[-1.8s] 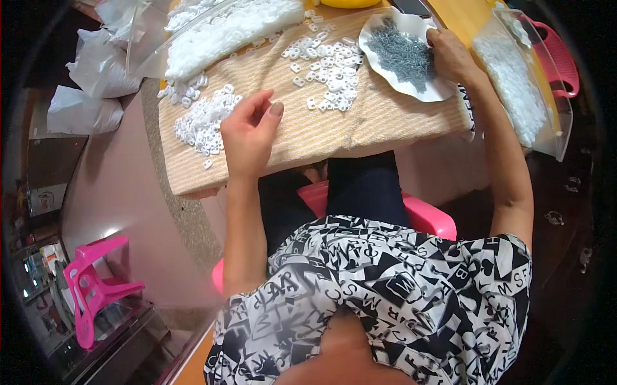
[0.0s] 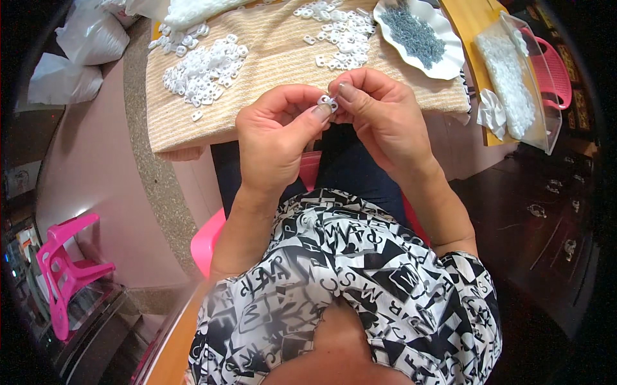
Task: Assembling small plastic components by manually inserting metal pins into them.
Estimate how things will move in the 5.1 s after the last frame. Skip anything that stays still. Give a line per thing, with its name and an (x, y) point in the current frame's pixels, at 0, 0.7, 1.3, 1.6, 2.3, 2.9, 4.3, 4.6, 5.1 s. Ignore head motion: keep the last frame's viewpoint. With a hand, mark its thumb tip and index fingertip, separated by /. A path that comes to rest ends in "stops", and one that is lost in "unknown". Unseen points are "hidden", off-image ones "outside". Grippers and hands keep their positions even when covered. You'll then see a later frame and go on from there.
small white plastic clip half: (328, 103) (327, 104) (323, 99) (329, 103) (325, 102) (283, 88) (327, 110) stops
right hand: (346, 83)/(337, 88) (340, 91)/(333, 93) (345, 88)/(334, 84) (341, 99)/(339, 99) (333, 101)/(330, 100) (333, 12)/(334, 9) (358, 105)/(350, 92) (357, 106)/(350, 93) (355, 110)/(348, 98)

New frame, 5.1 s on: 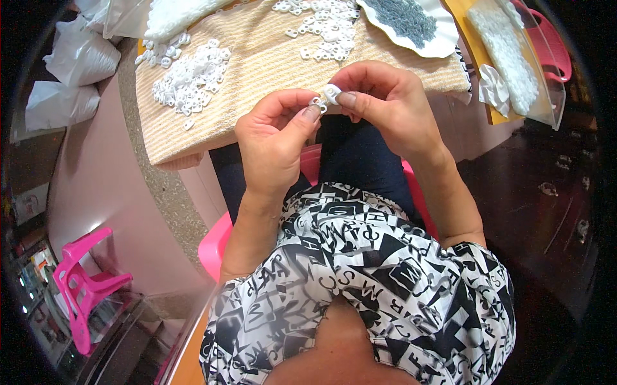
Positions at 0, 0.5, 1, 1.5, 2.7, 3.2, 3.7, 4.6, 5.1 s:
small white plastic clip half: (319, 104) (323, 105) (308, 97) (314, 100) (318, 103) stops
small white plastic clip half: (332, 93) (329, 95) (347, 76) (337, 85) (331, 93) (328, 92) (331, 89) (329, 93) (325, 100)
left hand: (315, 110)/(313, 95) (319, 108)/(317, 93) (305, 103)/(306, 88) (312, 102)/(309, 85) (316, 106)/(314, 95) (314, 109)/(313, 98) (315, 105)/(313, 94) (315, 105)/(314, 97) (322, 110)/(316, 97)
right hand: (344, 101)/(335, 89) (343, 99)/(332, 89) (354, 82)/(345, 68) (345, 87)/(335, 77) (342, 97)/(334, 84) (342, 95)/(334, 81) (351, 89)/(331, 81) (341, 98)/(334, 87) (340, 105)/(330, 97)

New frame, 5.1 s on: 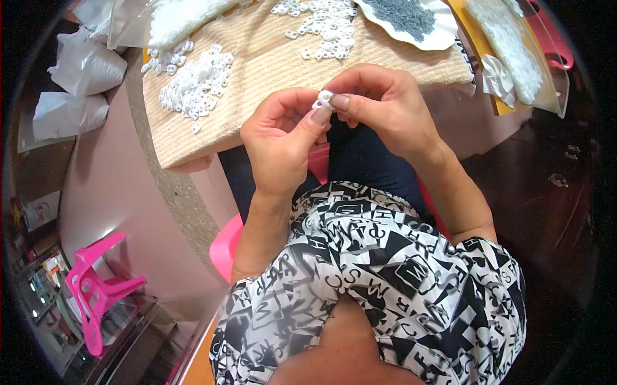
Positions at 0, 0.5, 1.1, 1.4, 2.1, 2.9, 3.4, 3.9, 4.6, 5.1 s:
small white plastic clip half: (321, 105) (332, 119) (331, 123) (326, 116) hidden hidden hidden hidden hidden hidden
small white plastic clip half: (326, 97) (337, 111) (334, 119) (328, 112) hidden hidden hidden hidden hidden hidden
left hand: (324, 108)/(317, 96) (343, 128)/(334, 96) (345, 130)/(333, 112) (339, 124)/(328, 106) (294, 99)/(298, 81) (283, 87)/(284, 76) (279, 52)/(274, 45) (287, 38)/(283, 36) (294, 35)/(296, 33) (269, 65)/(267, 58)
right hand: (340, 102)/(330, 95) (345, 110)/(338, 106) (341, 114)/(340, 117) (335, 112)/(332, 113) (371, 2)/outside (446, 28)/(437, 19) (432, 16)/(426, 5) (433, 19)/(428, 11) (430, 16)/(429, 16) (442, 21)/(433, 11)

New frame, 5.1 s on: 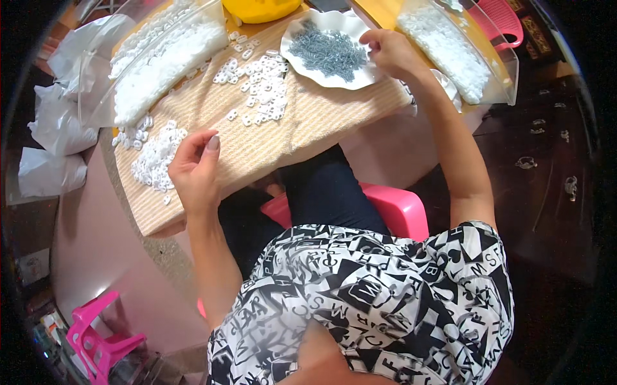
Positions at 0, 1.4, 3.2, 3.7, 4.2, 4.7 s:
small white plastic clip half: hidden (241, 171) (252, 177) (257, 178) (218, 168) (202, 168)
tiny metal spring pin: hidden (330, 61) (267, 163) (268, 168) hidden hidden
left hand: (217, 138)/(215, 132) (246, 172)/(243, 155) (258, 171)/(257, 163) (264, 173)/(262, 167) (227, 164)/(222, 151) (210, 165)/(208, 153)
right hand: (375, 50)/(365, 42) (338, 61)/(330, 54) (276, 163)/(270, 155) (271, 166)/(272, 168) (284, 122)/(281, 113) (280, 91)/(271, 87)

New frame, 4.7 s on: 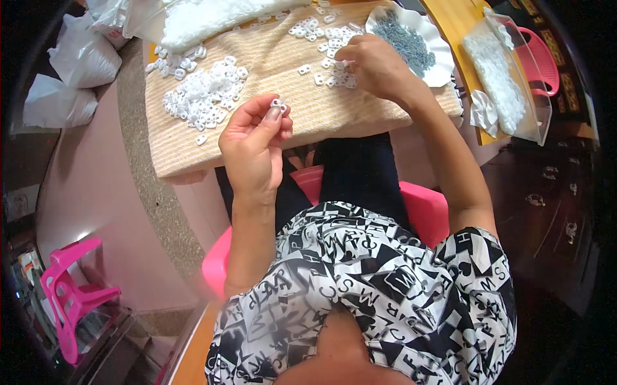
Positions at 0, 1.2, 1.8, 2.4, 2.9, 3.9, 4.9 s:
small white plastic clip half: (279, 106) (331, 124) (335, 127) (341, 128) (342, 150) (336, 120) hidden
small white plastic clip half: hidden (347, 113) (345, 118) (349, 120) (346, 145) (339, 117) hidden
left hand: (274, 110)/(274, 97) (327, 128)/(326, 114) (331, 131)/(329, 118) (336, 133)/(333, 117) (345, 157)/(344, 130) (313, 127)/(325, 100) (285, 110)/(281, 96)
right hand: (353, 63)/(344, 56) (355, 114)/(347, 108) (355, 121)/(349, 116) (357, 124)/(350, 120) (355, 146)/(354, 141) (350, 118)/(340, 110) (433, 59)/(423, 43)

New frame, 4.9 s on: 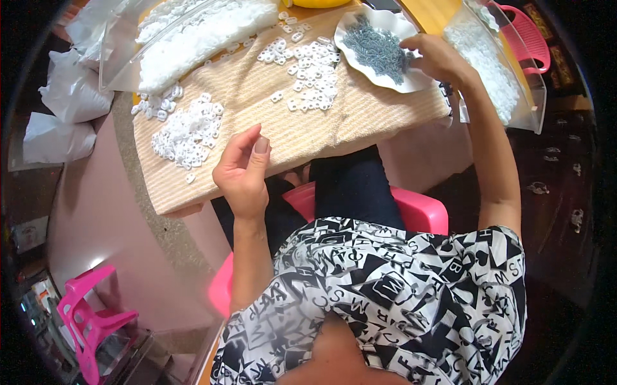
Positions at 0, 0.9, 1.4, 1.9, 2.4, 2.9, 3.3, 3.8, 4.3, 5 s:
small white plastic clip half: hidden hidden (291, 120) (305, 148) (316, 155) (318, 158) (318, 156) (314, 151) (314, 153) (307, 148)
tiny metal spring pin: hidden hidden (376, 66) (321, 138) (322, 147) (322, 150) (320, 151) (317, 147) (319, 151) (312, 147)
left hand: (262, 143)/(258, 128) (288, 69)/(289, 64) (287, 122)/(286, 106) (300, 156)/(299, 137) (310, 160)/(308, 140) (313, 162)/(313, 144) (313, 161)/(315, 149) (313, 155)/(311, 144) (311, 154)/(310, 146) (303, 151)/(300, 143)
right hand: (414, 60)/(402, 44) (412, 52)/(408, 44) (388, 68)/(374, 60) (326, 138)/(325, 140) (329, 145)/(328, 149) (328, 148)/(328, 150) (327, 152)/(328, 149) (324, 147)/(318, 146) (326, 148)/(324, 150) (317, 150)/(314, 147)

